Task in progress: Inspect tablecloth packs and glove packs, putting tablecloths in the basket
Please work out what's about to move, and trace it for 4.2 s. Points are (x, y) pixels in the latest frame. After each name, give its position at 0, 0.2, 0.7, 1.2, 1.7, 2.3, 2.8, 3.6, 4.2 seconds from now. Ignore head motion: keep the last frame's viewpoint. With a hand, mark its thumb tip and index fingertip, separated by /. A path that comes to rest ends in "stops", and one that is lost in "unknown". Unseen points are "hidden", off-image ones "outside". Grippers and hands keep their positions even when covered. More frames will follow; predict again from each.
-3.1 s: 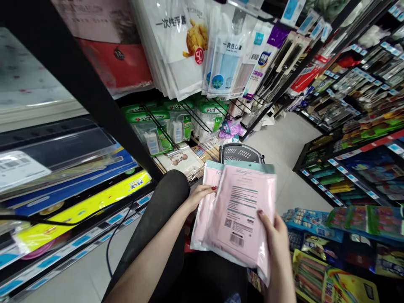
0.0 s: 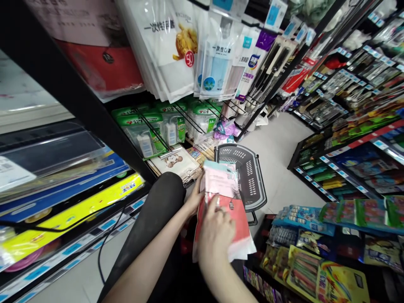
red disposable tablecloth pack with pink back: (226, 209) (224, 209) (218, 213) stops
left hand: (210, 187)/(206, 172) (205, 186)/(208, 176) (204, 190)/(206, 178) (205, 185)/(203, 172) (210, 196)/(213, 192) stops
right hand: (218, 216)/(218, 196) (198, 214)/(207, 202) (236, 209)/(236, 198) (234, 206)/(233, 199) (235, 206)/(236, 199) stops

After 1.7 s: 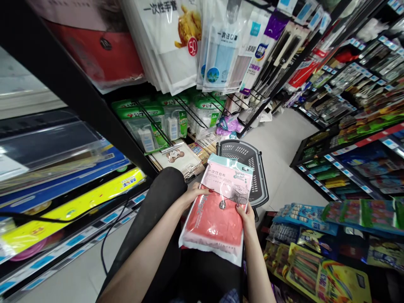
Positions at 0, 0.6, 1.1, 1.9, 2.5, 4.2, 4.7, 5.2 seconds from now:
red disposable tablecloth pack with pink back: (218, 208) (219, 209) (219, 208) (218, 208) (218, 208) (257, 207) (267, 202) hidden
left hand: (212, 193)/(214, 188) (212, 193)/(216, 187) (212, 193)/(216, 188) (212, 193)/(215, 189) (212, 193)/(213, 190) (206, 178)/(203, 165) (201, 175)/(204, 174) (206, 177)/(207, 176)
right hand: (238, 204)/(239, 196) (238, 205)/(241, 196) (238, 205)/(240, 196) (238, 205)/(239, 197) (238, 204)/(239, 195) (270, 210)/(276, 209) (268, 209)/(275, 208) (250, 199)/(240, 188)

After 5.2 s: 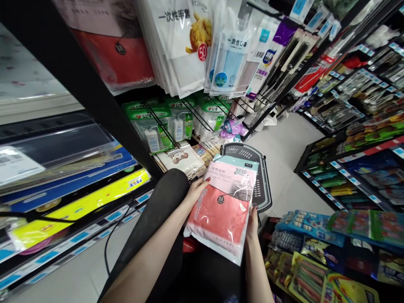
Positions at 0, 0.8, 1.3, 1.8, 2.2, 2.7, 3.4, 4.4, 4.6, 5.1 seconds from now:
red disposable tablecloth pack with pink back: (222, 207) (224, 205) (225, 204) (225, 204) (224, 205) (223, 204) (224, 205) (244, 200) (234, 200) (230, 207)
red disposable tablecloth pack with pink back: hidden hidden hidden hidden hidden hidden hidden (213, 197) (206, 183) hidden
left hand: (210, 181)/(212, 179) (216, 193)/(218, 189) (215, 194)/(217, 191) (216, 193)/(215, 193) (216, 192)/(215, 192) (215, 192)/(215, 192) (215, 192)/(216, 190) (215, 188)/(214, 181) (214, 187)/(212, 182) (215, 195)/(217, 181)
right hand: (254, 205)/(244, 193) (240, 208)/(244, 194) (242, 210)/(244, 196) (242, 209)/(243, 196) (242, 208)/(242, 196) (242, 207)/(242, 196) (250, 203)/(239, 197) (237, 210)/(239, 195) (211, 206)/(216, 191) (253, 206)/(256, 196)

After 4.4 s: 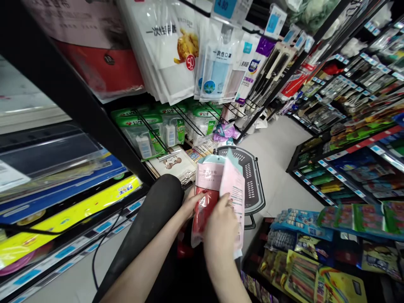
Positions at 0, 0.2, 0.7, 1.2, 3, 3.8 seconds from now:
red disposable tablecloth pack with pink back: (234, 200) (225, 201) (222, 208) (217, 207) hidden hidden
red disposable tablecloth pack with pink back: (205, 200) (198, 187) hidden hidden (225, 208) (223, 209)
left hand: (207, 191)/(206, 184) (205, 190)/(205, 185) (207, 198)/(210, 184) (207, 197)/(210, 189) (205, 192)/(204, 188) (210, 193)/(196, 170)
right hand: (228, 211)/(230, 196) (203, 209)/(208, 194) (244, 207)/(247, 196) (236, 208)/(243, 198) (202, 214)/(198, 200) (244, 198)/(248, 191)

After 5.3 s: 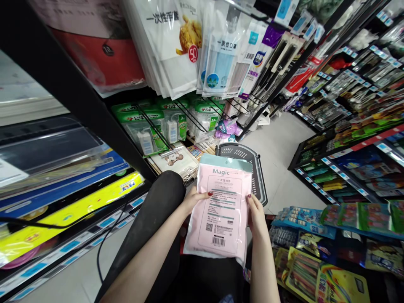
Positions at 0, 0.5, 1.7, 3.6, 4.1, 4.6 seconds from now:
red disposable tablecloth pack with pink back: (220, 210) (218, 209) (217, 209) (222, 207) (221, 208) (230, 195)
right hand: (246, 198)/(242, 192) (235, 208)/(236, 196) (235, 209)/(236, 196) (200, 204)/(205, 189) (237, 204)/(244, 200) (244, 202)/(247, 191)

